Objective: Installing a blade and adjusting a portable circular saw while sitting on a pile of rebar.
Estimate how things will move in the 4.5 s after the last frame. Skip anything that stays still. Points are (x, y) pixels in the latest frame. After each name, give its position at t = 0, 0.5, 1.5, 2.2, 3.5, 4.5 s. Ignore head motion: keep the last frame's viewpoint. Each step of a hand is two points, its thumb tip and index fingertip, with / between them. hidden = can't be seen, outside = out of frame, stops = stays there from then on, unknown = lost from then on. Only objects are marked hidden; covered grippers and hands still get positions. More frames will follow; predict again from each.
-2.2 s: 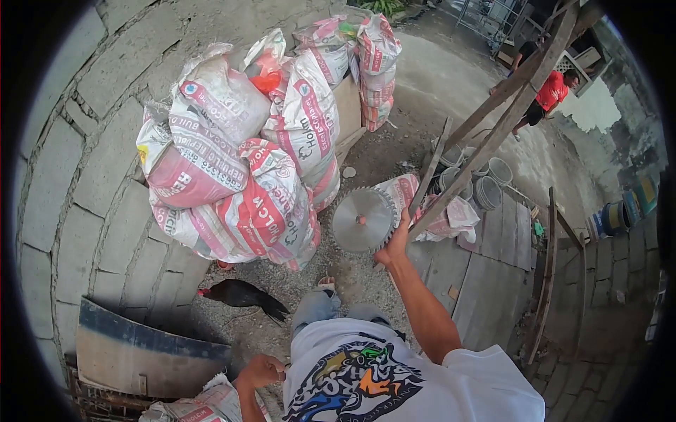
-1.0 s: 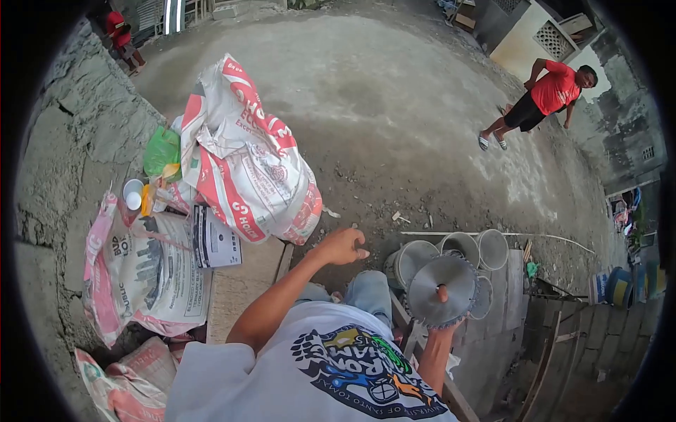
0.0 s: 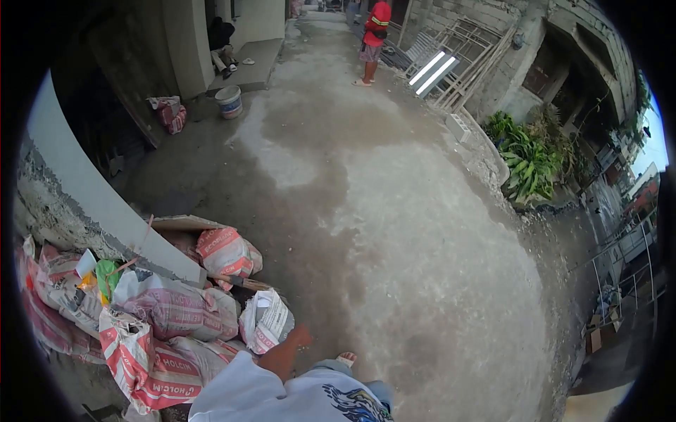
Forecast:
silver toothed saw blade: hidden hidden hidden (338, 51) (353, 44) (372, 32)
left hand: (311, 344)/(305, 342) (345, 265)/(341, 268) (320, 113)/(319, 114) (300, 89)/(299, 91) (328, 40)/(328, 42) (356, 30)/(353, 31)
right hand: (416, 406)/(417, 407) (457, 292)/(458, 298) (395, 136)/(398, 145) (338, 53)/(339, 57) (354, 44)/(355, 48) (372, 32)/(373, 34)

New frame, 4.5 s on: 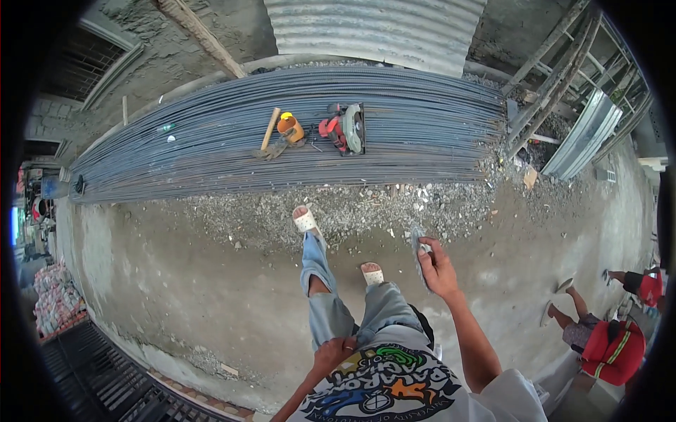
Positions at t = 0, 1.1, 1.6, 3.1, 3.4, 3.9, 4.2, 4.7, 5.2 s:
silver toothed saw blade: (420, 256) (418, 174) (420, 149) stops
grey and red circular saw: (344, 129) (344, 129) (343, 128) (334, 136) (339, 138) (338, 132) (336, 132) (340, 133) (331, 128)
left hand: (352, 338)/(343, 346) (327, 169)/(320, 160) (349, 133)/(331, 121) (326, 133)/(321, 125) (331, 130)/(329, 123) (330, 141)/(321, 115) (323, 150)/(319, 114) (321, 141)/(320, 115) (332, 134)/(318, 120)
right hand: (419, 256)/(421, 246) (412, 185)/(418, 174) (413, 153)/(421, 144) (367, 133)/(359, 138) (371, 138)/(364, 139) (370, 136)/(361, 142) (368, 137)/(360, 143) (373, 142)/(370, 140) (348, 100)/(350, 97)

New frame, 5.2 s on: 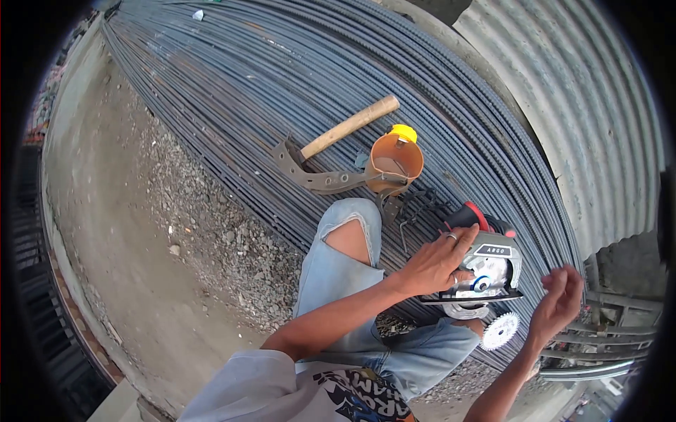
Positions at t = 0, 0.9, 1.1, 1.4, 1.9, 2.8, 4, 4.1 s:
grey and red circular saw: (481, 266) (457, 266) (468, 272) (471, 290) (457, 283) (464, 287) (472, 269) (472, 268)
small socket wrench with black cord: (404, 232) (424, 227) (463, 204) (555, 293) (480, 309) (467, 316) (472, 338) (474, 337)
left hand: (471, 276)/(473, 224) (474, 292)/(474, 263) (473, 302)/(474, 269) (462, 303)/(468, 271) (456, 289)/(459, 259) (436, 297)/(500, 266) (461, 264)/(467, 259) (459, 262)/(470, 260)
right hand: (557, 273)/(558, 265) (422, 209)/(428, 201) (473, 199)/(471, 203) (550, 295)/(548, 291) (482, 309)/(477, 306) (467, 305)/(468, 303) (472, 308)/(478, 310) (473, 307)/(479, 309)

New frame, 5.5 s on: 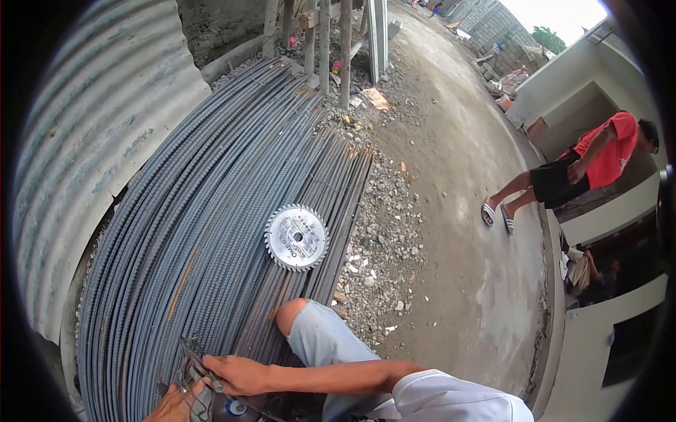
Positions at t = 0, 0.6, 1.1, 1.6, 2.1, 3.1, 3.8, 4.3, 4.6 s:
grey and red circular saw: (217, 397) (219, 399) (220, 395) (206, 391) (200, 378) hidden (221, 401) (222, 402) (225, 396)
small socket wrench with black cord: (207, 380) (210, 375) (214, 372) (215, 374) (216, 373) hidden (285, 361) (266, 361) (239, 353)
left hand: outside/(199, 385) outside/(193, 370) outside/(198, 382) outside/(200, 384) outside/(188, 372) outside/(200, 383) outside/(210, 366) stops
right hand: (209, 380)/(210, 368) (209, 376)/(209, 362) (211, 377)/(208, 363) (212, 378)/(211, 364) (210, 374)/(210, 362) (202, 376)/(201, 367) (268, 368)/(268, 371) (250, 365)/(258, 365) (244, 359)/(231, 356)

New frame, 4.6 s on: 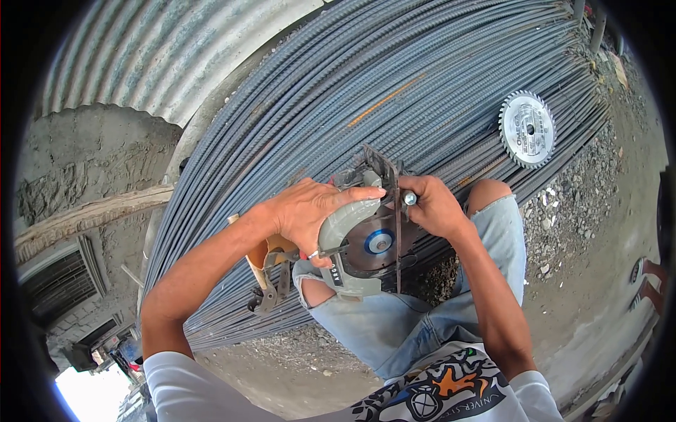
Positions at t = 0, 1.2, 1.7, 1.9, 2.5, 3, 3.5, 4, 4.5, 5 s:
grey and red circular saw: (361, 232) (349, 226) (341, 222) (339, 220) (343, 220) (341, 222) (338, 227) (345, 222) (341, 224) (338, 225)
small socket wrench with black cord: (409, 198) (361, 172) (341, 162) (337, 162) (339, 165) (390, 185) (390, 190) (383, 162) (377, 130) (457, 11)
left hand: (326, 262)/(380, 191) (317, 256)/(329, 173) (316, 264)/(302, 166) (313, 263)/(297, 165) (317, 246)/(305, 168) (320, 246)/(306, 169) (319, 245)/(306, 170) (324, 258)/(310, 161) (321, 267)/(300, 168) (324, 263)/(297, 173)
right hand: (409, 208)/(398, 197) (360, 184)/(355, 176) (339, 177)/(333, 170) (336, 177)/(331, 168) (338, 183)/(332, 173) (384, 187)/(379, 173) (397, 189)/(375, 177) (376, 156)/(396, 163) (363, 116)/(381, 138) outside/(458, 18)

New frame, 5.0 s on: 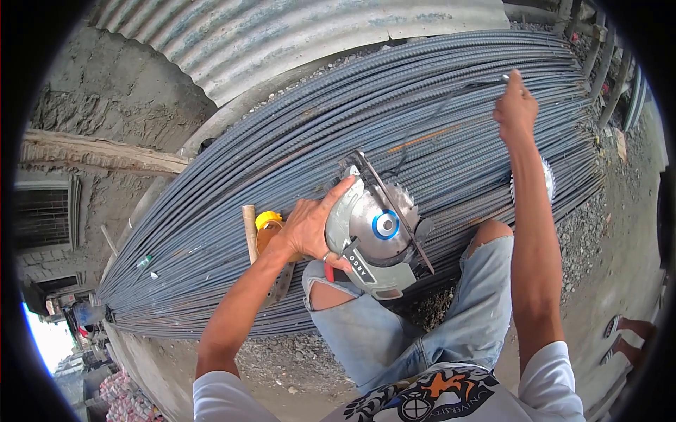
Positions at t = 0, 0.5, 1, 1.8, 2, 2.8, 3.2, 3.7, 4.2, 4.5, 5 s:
small socket wrench with black cord: (504, 79) (455, 185) (431, 207) (429, 210) (429, 212) (431, 216) (425, 217) (422, 217) (433, 240) stops
left hand: (348, 264)/(347, 174) (346, 269)/(347, 173) (348, 257)/(324, 183) (354, 234)/(337, 202) (346, 230)/(329, 202) (353, 227)/(335, 206) (348, 233)/(330, 203) (339, 225)/(312, 190) (369, 213)/(351, 200) (369, 219)/(358, 195) (362, 218)/(354, 191)
right hand: (514, 70)/(502, 84) (442, 184)/(447, 197) (427, 199)/(420, 218) (423, 201)/(424, 218) (421, 202)/(423, 219) (422, 206)/(426, 220) (417, 207)/(418, 220) (415, 208)/(415, 218) (425, 228)/(419, 242) (425, 232)/(417, 251) (424, 228)/(416, 247)

